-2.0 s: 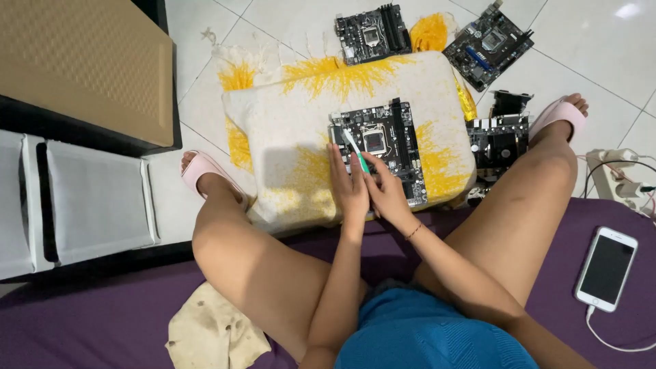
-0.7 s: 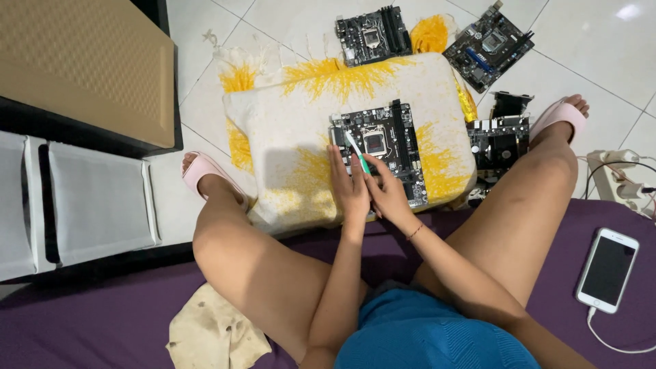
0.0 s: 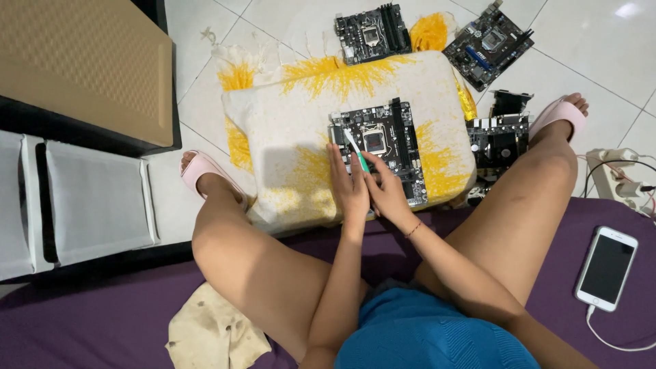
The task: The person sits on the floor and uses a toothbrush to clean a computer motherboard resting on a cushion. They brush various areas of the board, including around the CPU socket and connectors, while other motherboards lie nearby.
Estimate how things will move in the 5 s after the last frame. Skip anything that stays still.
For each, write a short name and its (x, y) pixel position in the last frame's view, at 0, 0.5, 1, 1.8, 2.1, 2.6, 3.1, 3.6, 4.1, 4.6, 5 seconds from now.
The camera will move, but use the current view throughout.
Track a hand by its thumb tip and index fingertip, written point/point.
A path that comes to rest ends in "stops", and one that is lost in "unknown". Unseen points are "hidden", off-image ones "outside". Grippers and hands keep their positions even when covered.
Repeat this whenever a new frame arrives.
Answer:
right hand: (367, 177)/(360, 156) (366, 176)/(359, 155) (364, 173)/(360, 151) (366, 170)/(360, 145) (364, 173)/(357, 147) (366, 173)/(361, 147) (365, 171)/(362, 148) (364, 174)/(357, 149) (364, 172)/(359, 147) (361, 170)/(354, 144) (366, 168)/(362, 144)

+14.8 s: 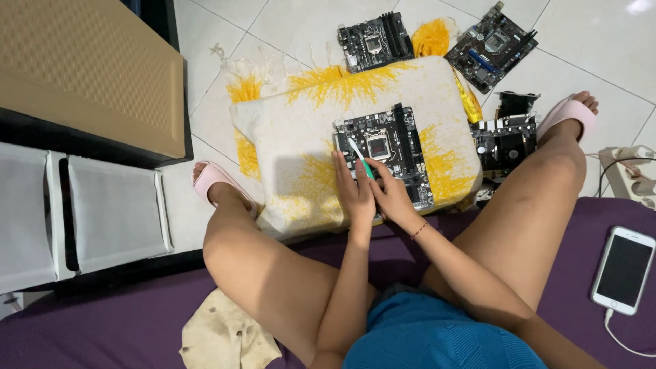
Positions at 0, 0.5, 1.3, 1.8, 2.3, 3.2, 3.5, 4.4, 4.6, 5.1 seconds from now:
green and white toothbrush: (365, 163) (365, 163) (365, 161) (364, 162) (364, 161) (366, 162) (365, 159) (404, 149) (442, 136) (434, 132)
left hand: (362, 165)/(339, 151) (361, 164)/(340, 151) (362, 165)/(339, 151) (362, 163)/(339, 150) (362, 163)/(339, 150) (360, 163)/(342, 150) (360, 162)/(340, 150) (365, 162)/(341, 149) (391, 170)/(354, 151) (373, 212)/(372, 170)
right hand: (371, 183)/(364, 161) (370, 184)/(363, 161) (372, 182)/(364, 159) (371, 183)/(364, 161) (372, 183)/(363, 160) (372, 180)/(367, 160) (371, 178)/(365, 158) (414, 169)/(409, 148) (461, 147)/(457, 135) (446, 140)/(454, 133)

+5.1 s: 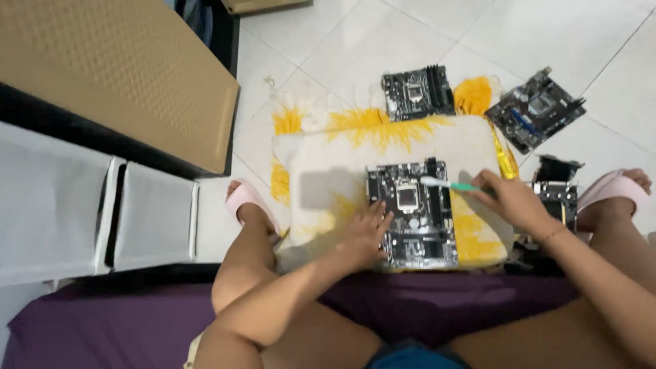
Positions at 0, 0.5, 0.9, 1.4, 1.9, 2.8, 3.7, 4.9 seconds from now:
green and white toothbrush: (458, 187) (468, 172) (472, 181) (464, 167) (465, 173) (458, 211) (461, 174) (454, 162)
right hand: (469, 197)/(478, 190) (482, 182)/(486, 176) (484, 192)/(486, 189) (478, 175)/(483, 175) (483, 180)/(482, 179) (472, 217)/(471, 223) (473, 181)/(470, 180) (464, 172)/(464, 172)

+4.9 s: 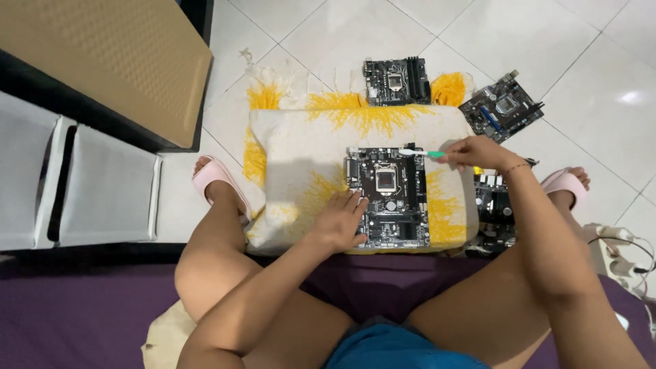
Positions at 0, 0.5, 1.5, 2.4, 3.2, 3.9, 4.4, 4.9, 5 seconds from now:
green and white toothbrush: (434, 154) (435, 163) (438, 196) (444, 159) (442, 132) (402, 155) (442, 167) (443, 202) (448, 192)
left hand: (367, 238)/(364, 200) (369, 236)/(365, 200) (366, 222)/(352, 169) (374, 215)/(357, 169) stops
right hand: (442, 163)/(442, 165) (449, 168)/(447, 172) (449, 200)/(444, 206) (450, 170)/(451, 166) (440, 141)/(433, 128) (422, 154)/(408, 143) (440, 170)/(457, 176) (444, 203)/(463, 211) (450, 197)/(465, 205)

